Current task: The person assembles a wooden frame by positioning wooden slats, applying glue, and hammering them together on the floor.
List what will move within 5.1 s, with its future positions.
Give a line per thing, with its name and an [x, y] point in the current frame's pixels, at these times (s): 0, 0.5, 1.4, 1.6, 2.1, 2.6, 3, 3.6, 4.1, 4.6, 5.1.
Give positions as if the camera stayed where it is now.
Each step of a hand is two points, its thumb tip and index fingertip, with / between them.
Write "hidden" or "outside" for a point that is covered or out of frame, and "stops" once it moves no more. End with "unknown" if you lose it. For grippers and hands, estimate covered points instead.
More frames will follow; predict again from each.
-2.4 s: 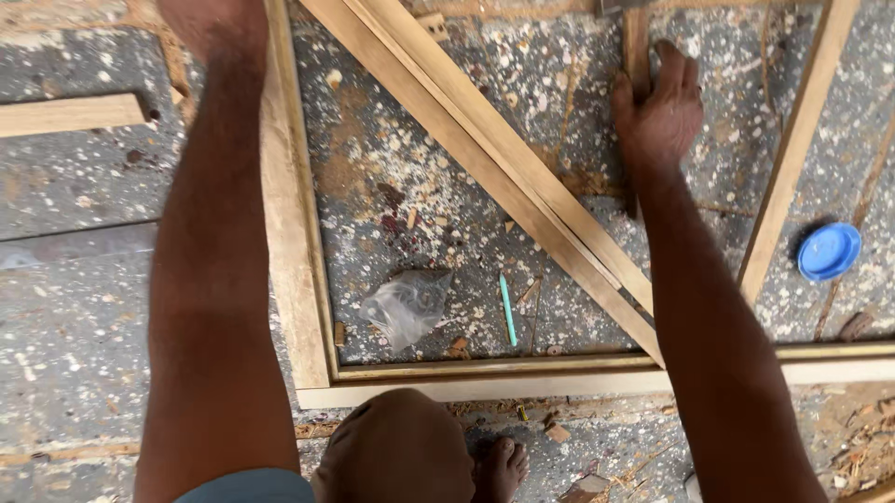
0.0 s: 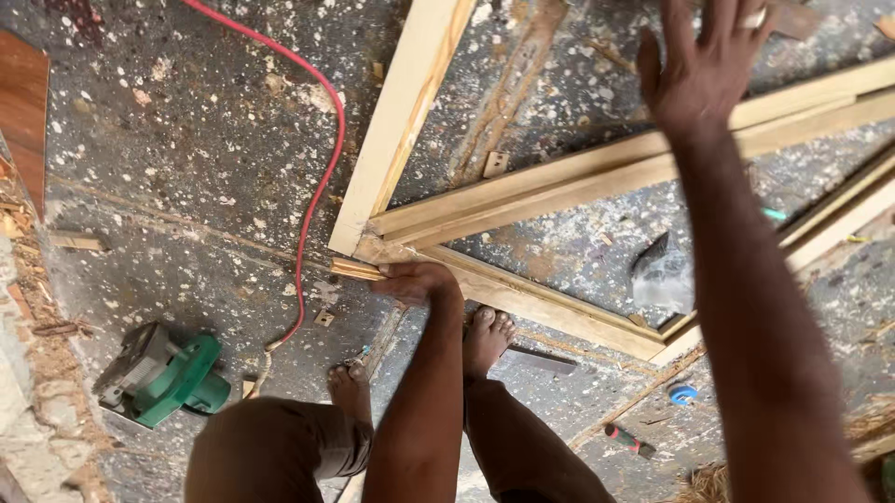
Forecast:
small reddish wooden block: [366, 271] [346, 254] [507, 350] [535, 340] [547, 262] [523, 254] [507, 252] [491, 245] [482, 237] [490, 236] [490, 236]
clear plastic bag of nails: [661, 277] [661, 277] [661, 277] [661, 277] [661, 277] [661, 277] [661, 277] [661, 277] [661, 277] [661, 277] [692, 259]
left hand: [386, 267]/[377, 275] [400, 241]/[388, 242] [500, 387]/[492, 355] [470, 339]/[464, 298] [421, 209]/[376, 181] [413, 199]/[379, 171] [410, 197]/[380, 169] [407, 196]/[376, 166] [409, 194]/[379, 169] [383, 173]/[354, 165] [426, 200]/[408, 189]
right hand: [653, 22]/outside [568, 271]/[574, 260] [514, 368]/[530, 332] [549, 354]/[587, 327] [577, 278]/[595, 268] [560, 270]/[564, 258] [539, 264]/[539, 255] [515, 254]/[517, 244] [509, 244]/[511, 237] [666, 274]/[668, 270] [686, 269]/[682, 267]

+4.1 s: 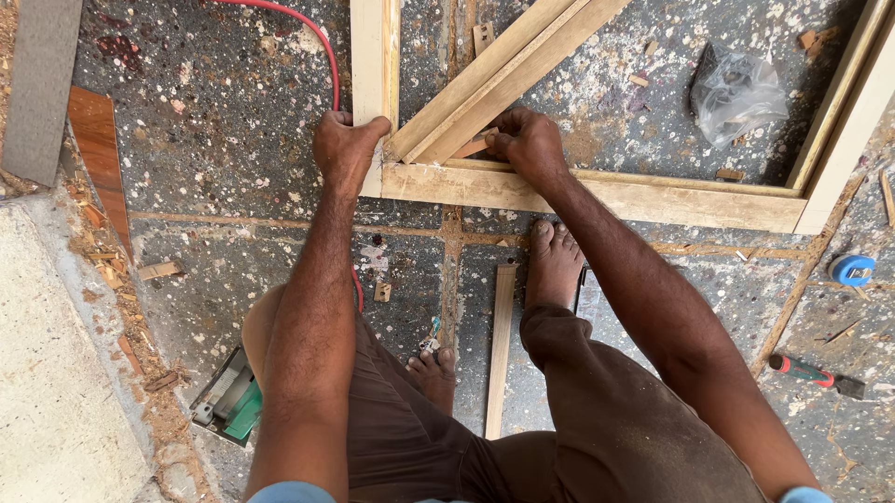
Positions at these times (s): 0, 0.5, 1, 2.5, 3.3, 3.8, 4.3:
hammer with wooden handle: hidden hidden hidden hidden hidden outside [437, 160]
clear plastic bag of nails: [736, 95] [736, 95] [727, 70] [733, 81] stops
left hand: [380, 128]/[353, 123] [341, 108]/[318, 113] [364, 92]/[346, 90] [581, 205]/[575, 178] [478, 203]/[473, 194] [418, 208]/[409, 200] [397, 187]/[387, 176]
right hand: [492, 135]/[494, 131] [681, 83]/[678, 76] [725, 85]/[719, 85] [583, 175]/[575, 185] unknown

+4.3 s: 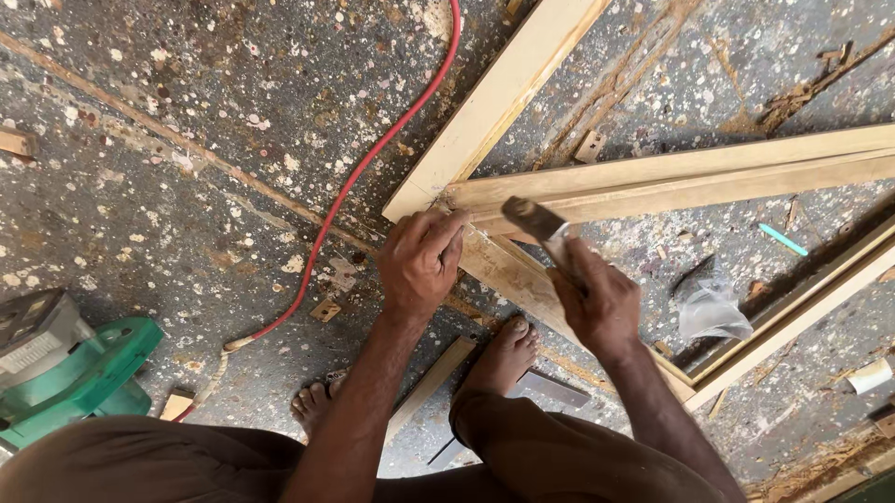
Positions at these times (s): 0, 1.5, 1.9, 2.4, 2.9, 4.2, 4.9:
hammer with wooden handle: [562, 256] [618, 279] [613, 294] [637, 304] [622, 313] [578, 294] [566, 279]
left hand: [459, 225]/[460, 211] [473, 238]/[473, 233] [508, 242]/[504, 233] [512, 246]/[510, 236] [508, 234]/[507, 226] [512, 235]/[503, 225] [513, 229]/[506, 222]
right hand: [552, 265]/[571, 235] [601, 293]/[637, 256] [595, 306]/[631, 267] [616, 311]/[656, 274] [606, 326]/[640, 289] [566, 309]/[593, 284] [560, 297]/[571, 275]

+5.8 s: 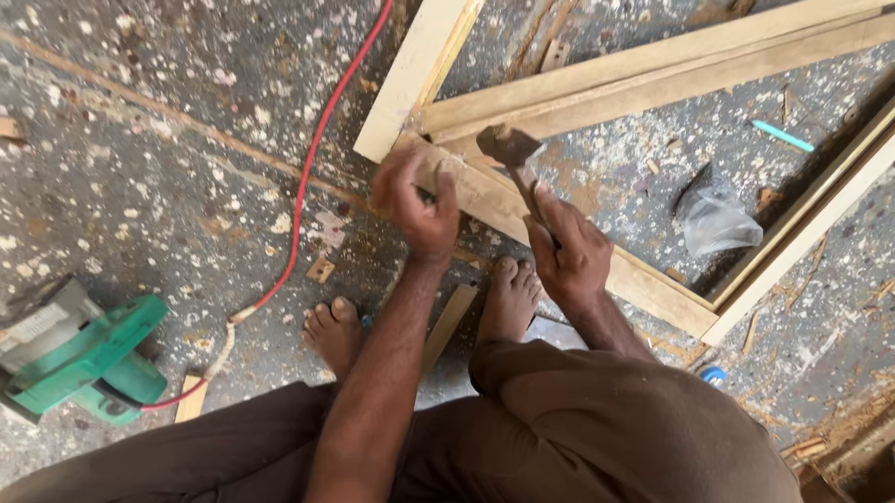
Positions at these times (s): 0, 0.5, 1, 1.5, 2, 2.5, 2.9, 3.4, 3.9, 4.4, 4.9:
hammer with wooden handle: [531, 196] [513, 208] [517, 207] [503, 195] [514, 206] [512, 201] [520, 205] [531, 196] [624, 192] [649, 213] [649, 213]
left hand: [437, 159]/[420, 147] [388, 137]/[352, 125] [388, 135]/[354, 122] [391, 132]/[357, 118] [390, 136]/[356, 123] [390, 131]/[355, 118] [390, 131]/[356, 118] [387, 127]/[351, 112] [360, 136]/[347, 122] [349, 134]/[337, 117] [345, 139]/[335, 121]
right hand: [531, 219]/[541, 193] [514, 230]/[520, 207] [515, 225]/[520, 203] [519, 223]/[514, 199] [515, 227]/[521, 206] [517, 217]/[517, 193] [517, 220]/[520, 206] [537, 215]/[531, 189] [605, 210]/[622, 177] [716, 235]/[703, 228] [724, 206]/[715, 215]

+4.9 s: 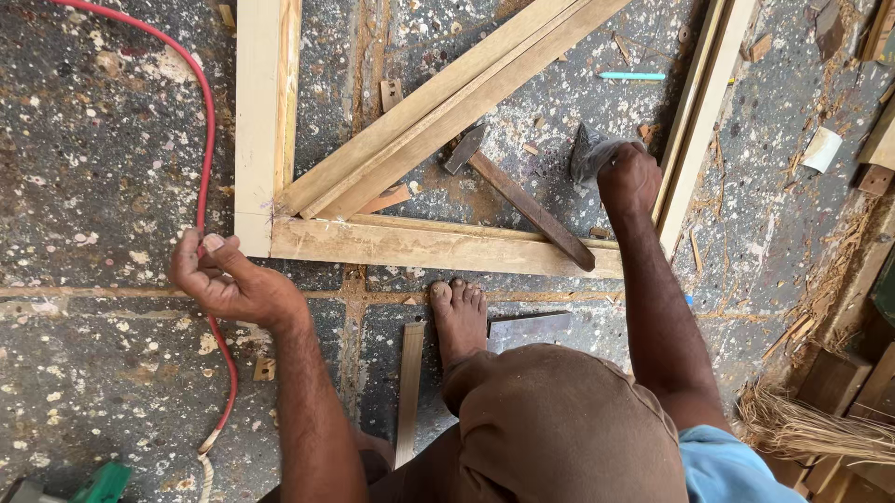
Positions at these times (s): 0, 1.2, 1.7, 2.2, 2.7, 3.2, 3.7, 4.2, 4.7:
hammer with wooden handle: [517, 196] [517, 196] [517, 196] [517, 196] [517, 196] [501, 173] [526, 192] stops
long thin wooden slat: [450, 101] [450, 101] [450, 101] [450, 101] [450, 101] [450, 101] [456, 86] [466, 80] [507, 82]
left hand: [206, 244]/[190, 232] [224, 235]/[213, 224] [353, 212]/[342, 216] [451, 243]/[456, 226] [360, 218]/[357, 213] [317, 224]/[311, 219] [309, 225]/[305, 222] [307, 227]/[307, 221] [311, 209]/[310, 205]
right hand: [611, 152]/[607, 163] [615, 158]/[607, 164] [576, 185]/[566, 185] [463, 228]/[457, 198] [471, 206]/[472, 184] [497, 181]/[492, 172] [384, 161]/[365, 148] [383, 158]/[364, 150] [480, 102]/[473, 107]

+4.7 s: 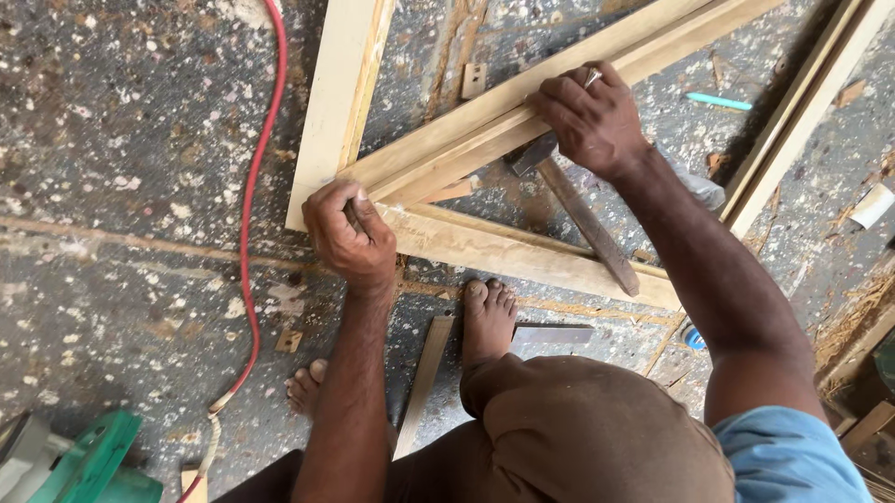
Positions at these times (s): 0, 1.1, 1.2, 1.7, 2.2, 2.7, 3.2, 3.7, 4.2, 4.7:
hammer with wooden handle: [573, 207] [573, 207] [573, 207] [573, 207] [577, 188] [578, 209] [479, 231] [423, 230] [407, 236] [409, 232]
left hand: [357, 188]/[356, 184] [359, 191]/[357, 188] [370, 192]/[367, 188] [377, 192]/[374, 184] [381, 189]/[378, 180] [381, 190]/[378, 183] [386, 186]/[377, 181] [385, 186]/[360, 169] stops
right hand: [549, 98]/[540, 102] [611, 5]/outside outside [624, 60]/[620, 45] [570, 208]/[585, 176] [576, 227]/[589, 208] [501, 232]/[516, 197] [468, 225]/[460, 202] [464, 222]/[457, 199] [467, 215]/[457, 192]

